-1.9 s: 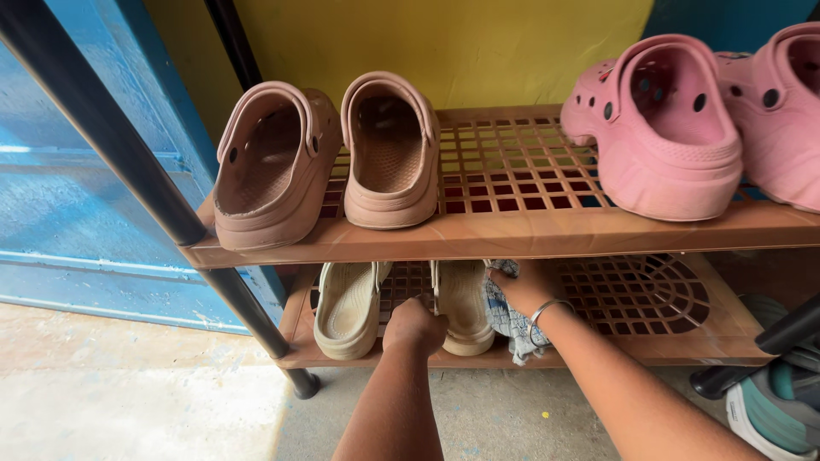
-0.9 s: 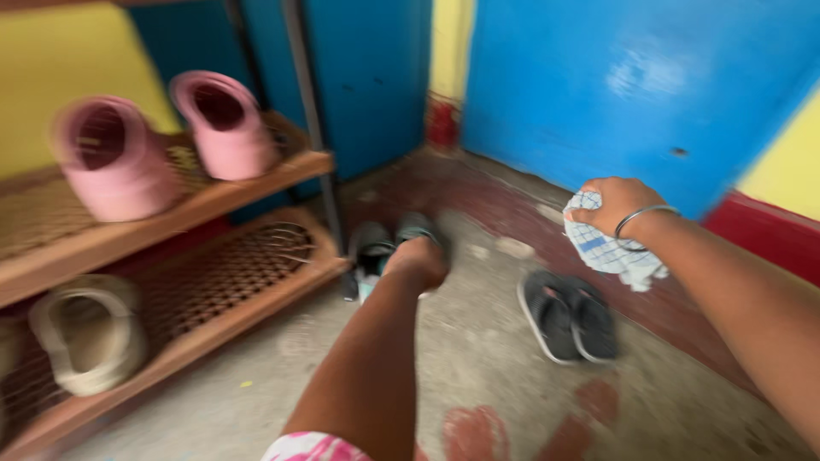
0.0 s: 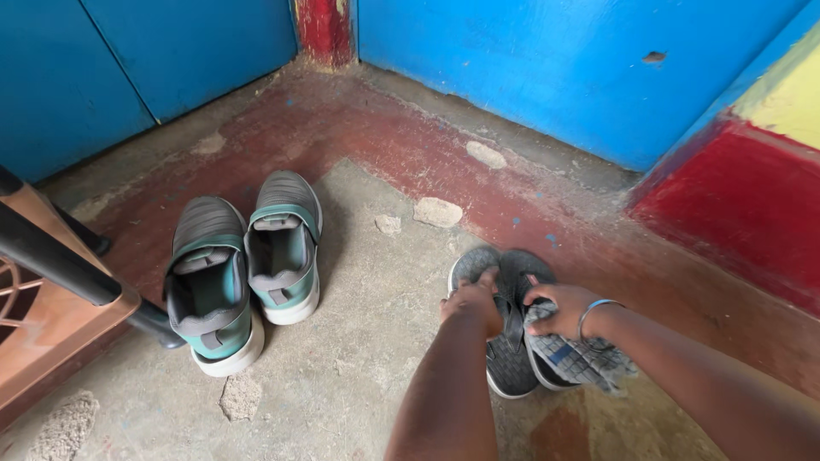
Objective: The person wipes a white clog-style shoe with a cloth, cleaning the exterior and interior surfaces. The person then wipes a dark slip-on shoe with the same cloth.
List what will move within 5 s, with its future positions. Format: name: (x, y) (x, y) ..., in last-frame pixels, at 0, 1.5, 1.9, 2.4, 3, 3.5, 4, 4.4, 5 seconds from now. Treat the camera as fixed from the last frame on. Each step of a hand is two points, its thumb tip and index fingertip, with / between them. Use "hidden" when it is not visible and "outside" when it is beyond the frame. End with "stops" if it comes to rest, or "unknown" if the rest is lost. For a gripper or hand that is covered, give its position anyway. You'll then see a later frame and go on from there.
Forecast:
blue and white checked cloth: (573, 351) (428, 330) (331, 350) hidden hidden hidden hidden hidden hidden
dark grey flip-flop: (493, 323) (347, 325) (173, 425) hidden hidden hidden hidden hidden hidden
left hand: (484, 323)/(490, 264) (360, 285)/(334, 267) (225, 282)/(223, 292) unknown
right hand: (533, 334)/(523, 298) (386, 286)/(400, 264) (253, 307)/(329, 223) unknown

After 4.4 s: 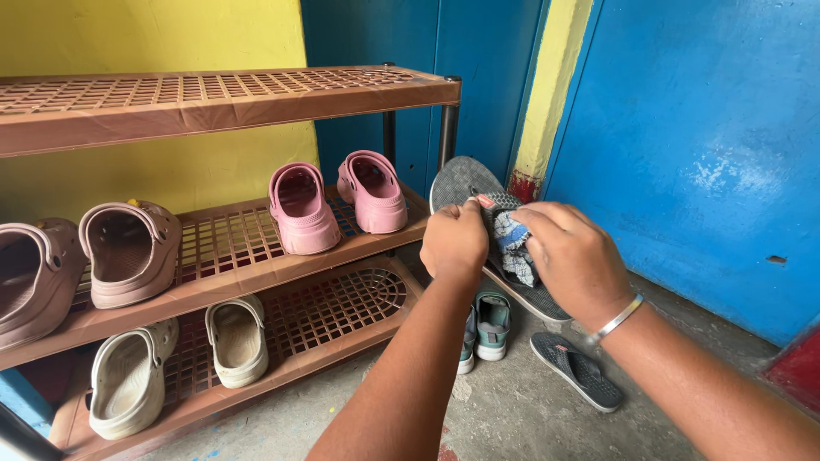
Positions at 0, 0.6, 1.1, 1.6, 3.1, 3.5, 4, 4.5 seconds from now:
blue and white checked cloth: (512, 246) (510, 271) (516, 280) (580, 277) (577, 271) (577, 215) (555, 229) (543, 264)
dark grey flip-flop: (496, 237) (498, 243) (507, 250) (466, 237) (516, 243) (511, 228) (504, 221) (494, 231)
left hand: (472, 197)/(469, 215) (482, 199)/(479, 218) (490, 201)/(490, 222) (443, 181)/(441, 208) (497, 208)/(514, 209) (527, 209)/(526, 217) (510, 186)/(526, 206) (519, 195)/(523, 224)
right hand: (524, 236)/(511, 222) (522, 263)/(497, 247) (533, 274)/(501, 257) (606, 267)/(567, 256) (584, 278)/(581, 242) (591, 268)/(562, 204) (562, 282)/(545, 232) (567, 298)/(539, 252)

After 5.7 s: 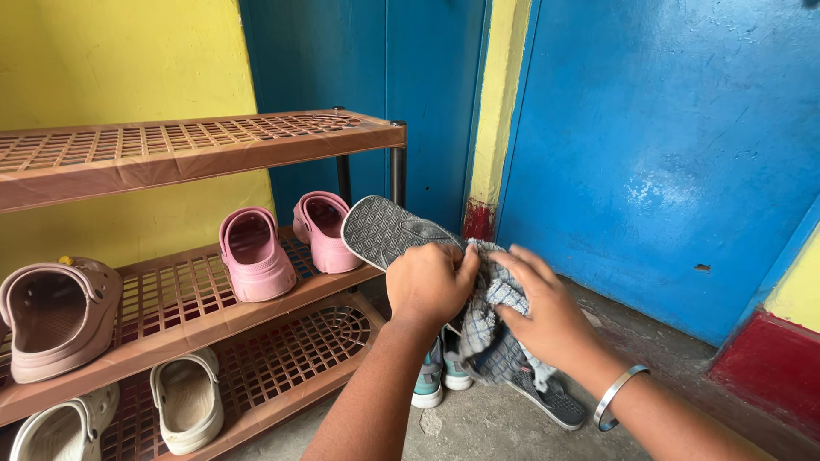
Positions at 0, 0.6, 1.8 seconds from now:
blue and white checked cloth: (496, 305) (485, 295) (518, 293)
right hand: (498, 310)/(492, 255) (475, 329)/(489, 256) (528, 304)/(503, 273)

